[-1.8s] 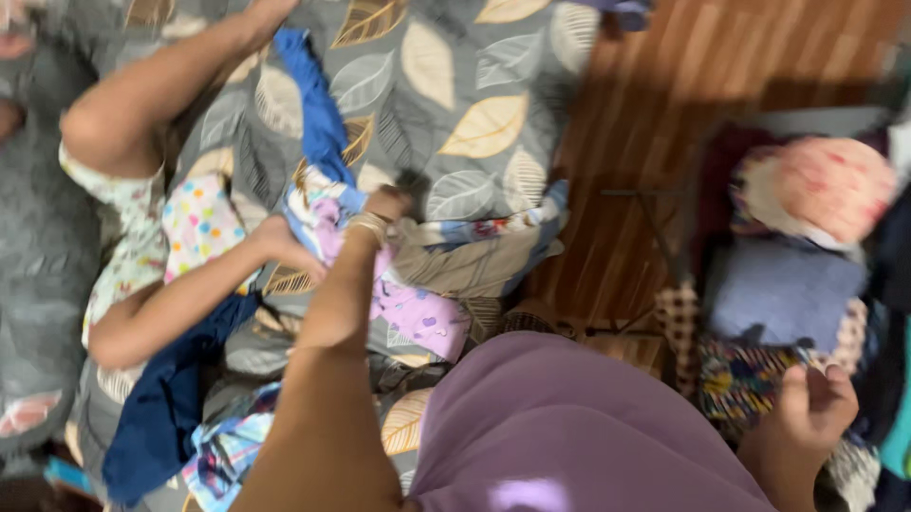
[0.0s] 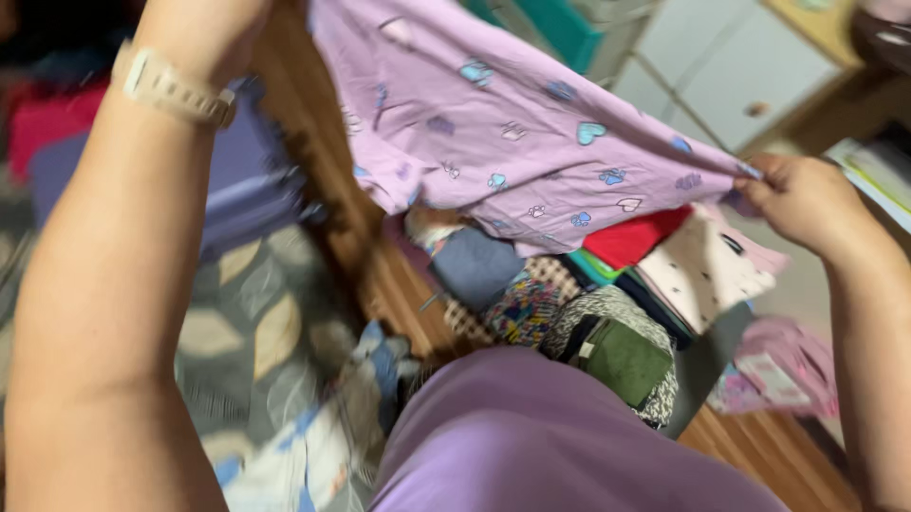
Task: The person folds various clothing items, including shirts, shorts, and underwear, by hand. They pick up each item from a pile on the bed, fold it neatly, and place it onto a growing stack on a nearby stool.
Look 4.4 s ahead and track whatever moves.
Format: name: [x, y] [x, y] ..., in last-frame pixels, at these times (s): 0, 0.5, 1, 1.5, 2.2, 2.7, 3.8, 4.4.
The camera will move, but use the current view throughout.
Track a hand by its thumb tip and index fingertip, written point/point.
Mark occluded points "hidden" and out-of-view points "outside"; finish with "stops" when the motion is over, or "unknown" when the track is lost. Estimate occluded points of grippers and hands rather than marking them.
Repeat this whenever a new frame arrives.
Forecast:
lilac shirt with heart and paw prints: [505, 131] [604, 133] [655, 212] [569, 307] [553, 309] [576, 293] [545, 318] [544, 321]
left hand: outside outside [485, 52]/[494, 57] [464, 228]/[462, 222] [503, 207]/[495, 201] [492, 187]/[495, 180] [468, 197]/[470, 189] [602, 335]/[626, 332]
right hand: [744, 188]/[740, 185] [895, 166]/[883, 150] outside/[905, 346] [710, 392]/[715, 401] [636, 306]/[629, 293] [726, 348]/[746, 349] [695, 383]/[689, 389] [673, 400]/[667, 410]

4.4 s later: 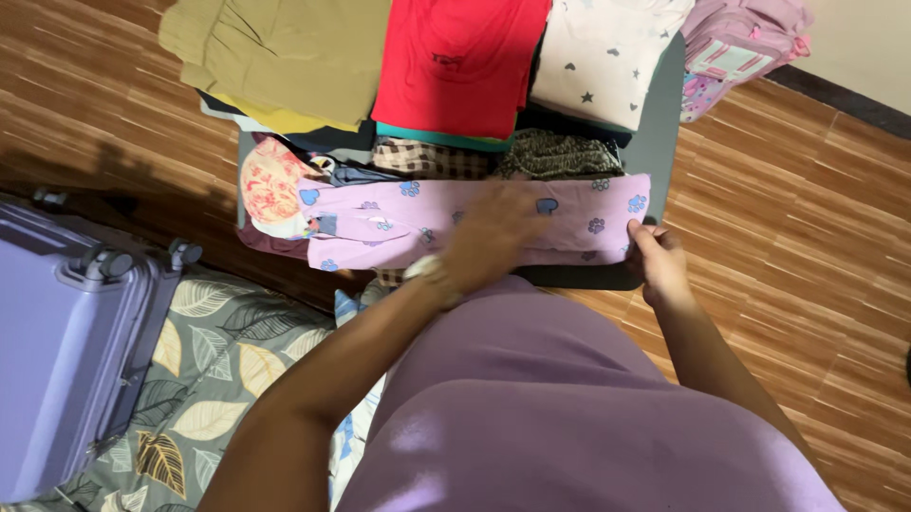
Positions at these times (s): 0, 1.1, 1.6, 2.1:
lilac shirt with heart and paw prints: [477, 223] [453, 218] [437, 222] [359, 234]
left hand: [524, 238]/[544, 220] [547, 224]/[547, 219] [487, 204]/[467, 177] [303, 220]/[320, 211]
right hand: [637, 221]/[637, 232] [527, 275]/[534, 251] [538, 214]/[545, 216] [418, 222]/[431, 206]

